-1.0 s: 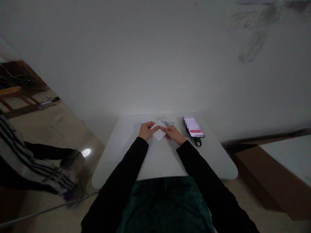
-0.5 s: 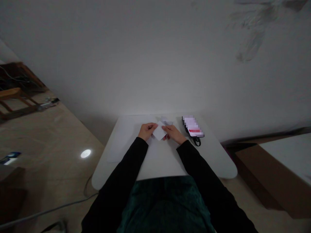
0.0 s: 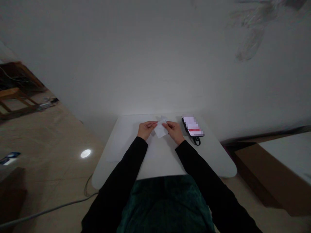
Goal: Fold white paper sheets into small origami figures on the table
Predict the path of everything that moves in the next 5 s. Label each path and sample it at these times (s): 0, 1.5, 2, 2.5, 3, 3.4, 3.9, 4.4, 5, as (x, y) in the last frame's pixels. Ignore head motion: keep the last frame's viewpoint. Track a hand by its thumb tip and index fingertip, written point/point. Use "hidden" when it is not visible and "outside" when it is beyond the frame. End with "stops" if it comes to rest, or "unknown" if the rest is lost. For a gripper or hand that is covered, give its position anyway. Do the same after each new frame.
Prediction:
small folded white origami paper: (160, 129) (160, 128) (159, 129) (160, 131) (160, 130) (160, 129) (168, 124) (154, 125) (156, 124)
left hand: (158, 125)/(158, 123) (157, 125)/(156, 121) (158, 126)/(155, 126) (160, 129)/(159, 129) (161, 129)/(159, 127) (158, 127)/(160, 127) (158, 123)/(157, 125) (152, 121)/(152, 121) (153, 126)/(155, 125)
right hand: (163, 124)/(163, 128) (164, 124)/(163, 128) (163, 124)/(164, 129) (161, 125)/(163, 130) (161, 126)/(162, 130) (160, 128)/(160, 128) (166, 124)/(166, 124) (163, 127)/(159, 119) (162, 125)/(158, 125)

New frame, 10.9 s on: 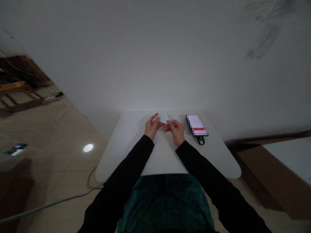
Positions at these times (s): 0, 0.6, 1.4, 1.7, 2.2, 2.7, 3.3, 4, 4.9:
small folded white origami paper: (164, 120) (160, 126) (164, 124) (164, 122) (167, 121) (166, 121) (163, 124) (160, 121) (164, 124)
left hand: (158, 117)/(159, 116) (158, 119)/(159, 125) (164, 122)/(162, 129) (163, 120)/(162, 128) (164, 122)/(161, 129) (162, 119)/(164, 125) (162, 120)/(167, 119) (162, 120)/(162, 119) (164, 124)/(165, 120)
right hand: (168, 121)/(167, 124) (165, 122)/(163, 125) (168, 120)/(168, 126) (167, 121)/(167, 129) (172, 119)/(171, 128) (171, 119)/(169, 128) (167, 121)/(165, 125) (162, 126)/(164, 123) (165, 126)/(164, 123)

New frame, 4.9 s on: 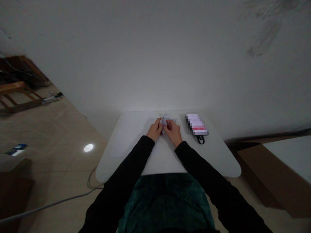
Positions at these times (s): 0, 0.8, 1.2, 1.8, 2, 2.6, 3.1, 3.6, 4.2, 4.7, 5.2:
small folded white origami paper: (163, 124) (162, 125) (162, 124) (162, 124) (161, 124) (159, 126) (160, 128) (163, 128) (163, 127) (162, 130) (162, 131)
left hand: (164, 123)/(165, 119) (161, 124)/(164, 118) (160, 120)/(162, 116) (162, 122)/(162, 120) (159, 120)/(162, 118) (162, 122)/(160, 126) (162, 121)/(162, 123) (164, 122)/(163, 123) (165, 126)/(163, 125) (164, 128)/(164, 127) (162, 131)/(162, 129)
right hand: (164, 125)/(164, 122) (168, 123)/(164, 121) (166, 125)/(163, 123) (166, 122)/(167, 118) (164, 123)/(164, 122) (163, 125)/(162, 125) (161, 126)/(162, 130) (165, 122)/(166, 127) (165, 123)/(165, 125) (164, 126)/(165, 126) (166, 127)/(165, 127)

